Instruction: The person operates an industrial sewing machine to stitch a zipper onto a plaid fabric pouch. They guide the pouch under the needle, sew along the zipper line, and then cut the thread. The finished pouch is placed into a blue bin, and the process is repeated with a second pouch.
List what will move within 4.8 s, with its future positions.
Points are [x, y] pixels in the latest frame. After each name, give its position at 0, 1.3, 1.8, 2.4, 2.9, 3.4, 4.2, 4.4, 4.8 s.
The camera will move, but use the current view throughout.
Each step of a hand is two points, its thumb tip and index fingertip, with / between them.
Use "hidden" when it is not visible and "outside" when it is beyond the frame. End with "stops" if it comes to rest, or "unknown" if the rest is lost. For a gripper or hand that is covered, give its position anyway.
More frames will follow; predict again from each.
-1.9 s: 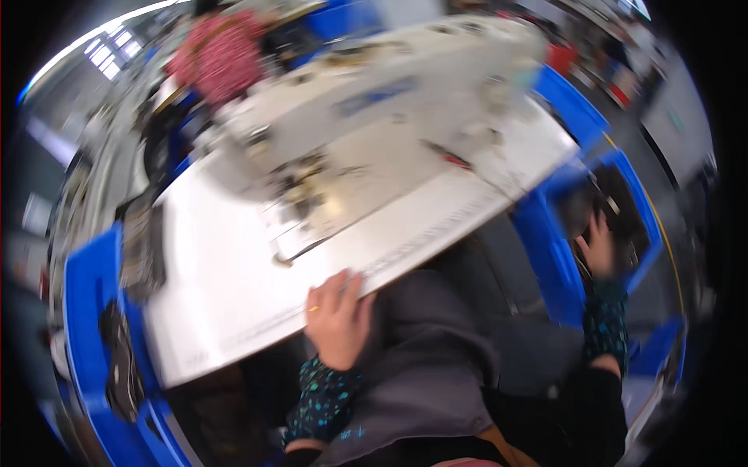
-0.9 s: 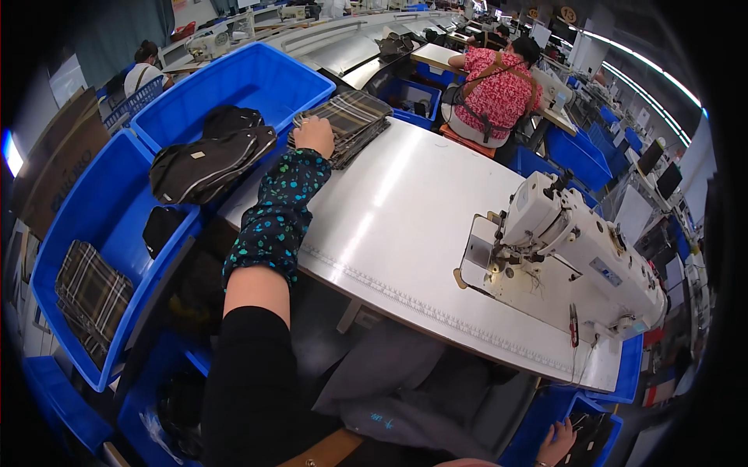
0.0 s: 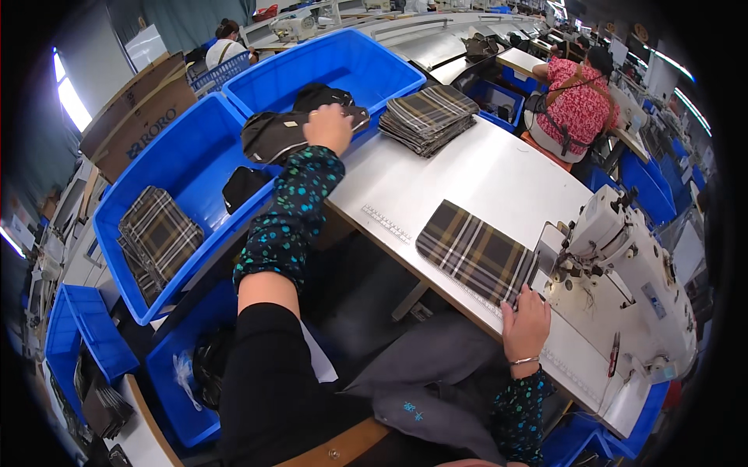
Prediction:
plaid fabric panel: [477, 252] [496, 260] [496, 260] [496, 260] [496, 260] [496, 260] [549, 278] [526, 305] [513, 313]
dark zippered pouch piece: [298, 132] [449, 368] [481, 370] [481, 254] [487, 272] [493, 273] [488, 282] [487, 273] [493, 275]
left hand: [355, 122]/[344, 121] [437, 370]/[431, 371] [390, 345]/[394, 338] [450, 231]/[457, 219] [521, 278]/[509, 260] [521, 269]/[519, 253] [518, 279]/[518, 269] [518, 272]/[517, 264] [526, 271]/[528, 265]
right hand: [501, 308]/[517, 292] [456, 383]/[464, 380] [563, 403]/[568, 391] [511, 302]/[507, 292] [511, 318]/[511, 306] [511, 317]/[513, 307] [521, 320]/[529, 310] [514, 313]/[530, 295] [517, 309]/[527, 297]

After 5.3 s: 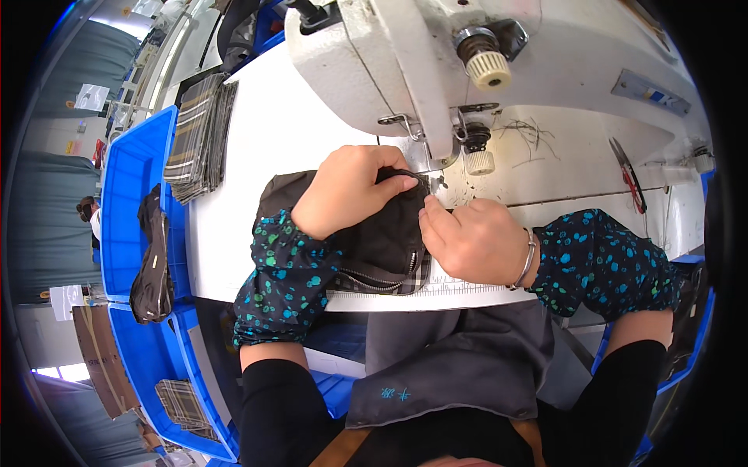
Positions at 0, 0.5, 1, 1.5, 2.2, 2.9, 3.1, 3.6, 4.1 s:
plaid fabric panel: [409, 280] [409, 280] [408, 279] [411, 279] [416, 249] [420, 236] [301, 239] [305, 242] [307, 224]
dark zippered pouch piece: [362, 236] [366, 239] [370, 240] [369, 239] [320, 186] [331, 175] [351, 183] [348, 187] [332, 169]
left hand: [407, 184]/[402, 175] [407, 175]/[395, 170] [409, 172]/[394, 165] [409, 176]/[392, 170] [415, 140]/[410, 125] [425, 213]/[411, 173] [420, 237]/[425, 194] [416, 229]/[434, 208] [423, 194]/[435, 177]
right hand: [439, 234]/[438, 218] [439, 233]/[439, 215] [438, 232]/[439, 214] [442, 231]/[437, 210] [460, 203]/[443, 175] [450, 201]/[451, 189] [463, 231]/[457, 206] [457, 261]/[450, 236] [454, 240]/[446, 212]

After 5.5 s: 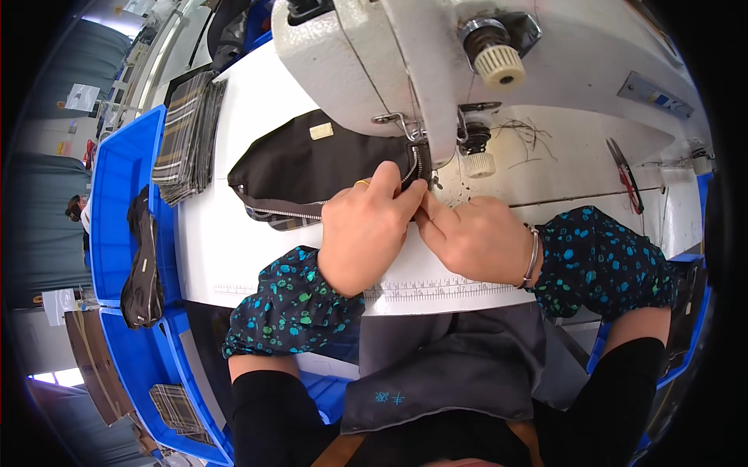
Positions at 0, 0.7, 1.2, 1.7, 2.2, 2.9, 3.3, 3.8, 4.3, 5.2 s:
plaid fabric panel: [286, 221] [297, 226] [328, 242] [360, 257] [392, 273] [421, 260] [416, 253] [418, 249] [418, 249] [401, 196]
dark zippered pouch piece: [325, 166] [318, 171] [311, 181] [310, 182] [355, 261] [368, 262] [359, 269] [346, 202] [341, 198] [354, 209]
left hand: [402, 210]/[414, 185] [401, 197]/[418, 168] [407, 183]/[413, 165] [402, 197]/[415, 168] [413, 182]/[416, 153] [393, 195]/[399, 176] [386, 212]/[389, 205] [408, 259]/[426, 223] [419, 258]/[434, 216] [351, 142]/[341, 137]
right hand: [440, 237]/[437, 218] [438, 219]/[437, 202] [443, 206]/[432, 191] [437, 210]/[429, 200] [443, 198]/[444, 192] [441, 205]/[442, 195] [438, 258]/[449, 252] [452, 297]/[458, 275] [452, 302]/[446, 273] [433, 254]/[436, 243]

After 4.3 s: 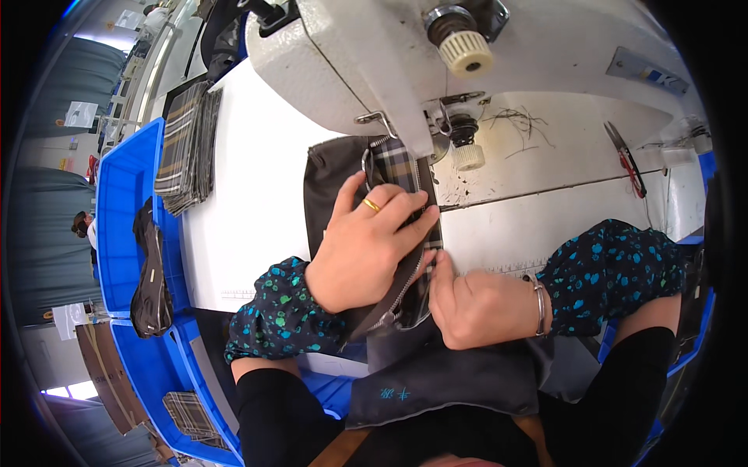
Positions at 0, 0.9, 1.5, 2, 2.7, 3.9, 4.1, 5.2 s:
plaid fabric panel: [418, 245] [399, 193] [402, 168] [404, 169] [401, 184] [406, 173] [402, 154] [400, 151]
dark zippered pouch piece: [339, 198] [352, 209] [338, 177] [339, 167] [332, 163] [344, 170] [334, 150] [333, 148]
left hand: [420, 254]/[432, 212] [345, 142]/[335, 138] [407, 255]/[434, 209] [404, 236]/[433, 198] [399, 228]/[412, 215] [415, 233]/[426, 225] [410, 200]/[421, 192] [405, 213]/[421, 188]
right hand: [456, 297]/[448, 269] [434, 249]/[437, 239] [443, 247]/[440, 235] [449, 227]/[446, 218] [441, 217]/[447, 216] [452, 263]/[452, 243] [443, 236]/[449, 227] [449, 238]/[431, 217]

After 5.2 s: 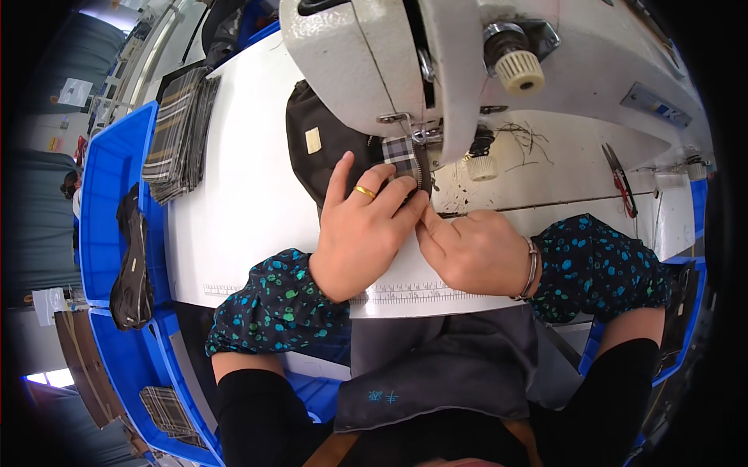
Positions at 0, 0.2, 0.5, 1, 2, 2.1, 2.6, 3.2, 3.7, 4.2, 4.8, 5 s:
plaid fabric panel: [400, 155] [399, 156] [393, 144] hidden hidden hidden hidden [354, 144] [355, 142] [340, 150] [327, 139] [325, 138]
dark zippered pouch piece: [333, 146] [332, 145] [319, 135] [310, 140] [290, 145] [290, 141] [312, 153] [314, 171] [317, 171] [315, 190] [319, 181] [317, 182]
left hand: [401, 217]/[419, 194] [402, 215]/[418, 192] [401, 188]/[414, 164] [384, 187]/[405, 157] [348, 185]/[377, 155] [356, 171]/[379, 154] [381, 199]/[402, 174] [396, 203]/[412, 168] [385, 202]/[410, 169] [393, 206]/[414, 179] [392, 207]/[410, 181] [393, 206]/[420, 175]
right hand: [442, 245]/[426, 223] [441, 239]/[430, 220] [437, 211]/[435, 195] [437, 207]/[437, 197] [434, 207]/[438, 200] [433, 206]/[437, 199] [427, 221]/[425, 208] [433, 221]/[436, 210] [420, 230]/[422, 218] [434, 233]/[440, 223] [438, 232]/[441, 217] [438, 234]/[439, 215]

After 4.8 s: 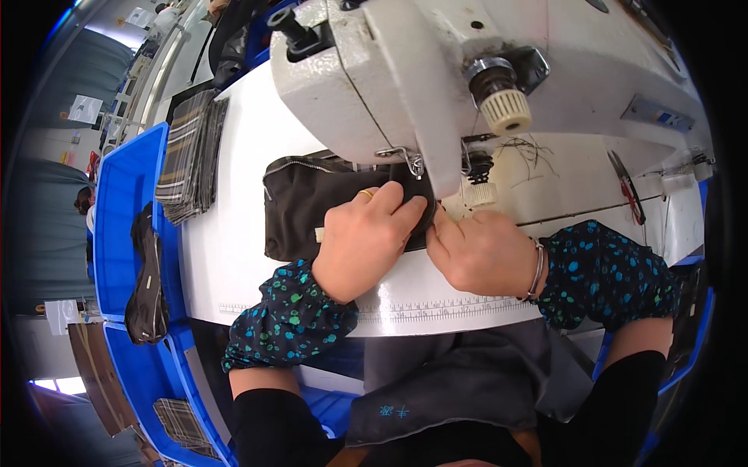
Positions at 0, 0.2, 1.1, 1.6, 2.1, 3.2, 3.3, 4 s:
plaid fabric panel: [333, 162] [331, 161] [330, 146] [327, 147] [328, 142] hidden hidden [319, 145]
dark zippered pouch piece: [327, 204] [326, 205] [322, 196] [329, 195] [314, 193] [325, 194] stops
left hand: [399, 228]/[416, 201] [401, 226]/[426, 195] [402, 211]/[423, 177] [403, 236]/[421, 210] [404, 184]/[389, 170] [437, 224]/[437, 213] [431, 228]/[427, 219] [404, 224]/[416, 200]
right hand: [445, 250]/[448, 235] [446, 252]/[446, 233] [449, 238]/[441, 216] [451, 257]/[443, 233] [451, 259]/[443, 235] [447, 279]/[447, 257] [447, 277]/[446, 252] [450, 266]/[438, 233]

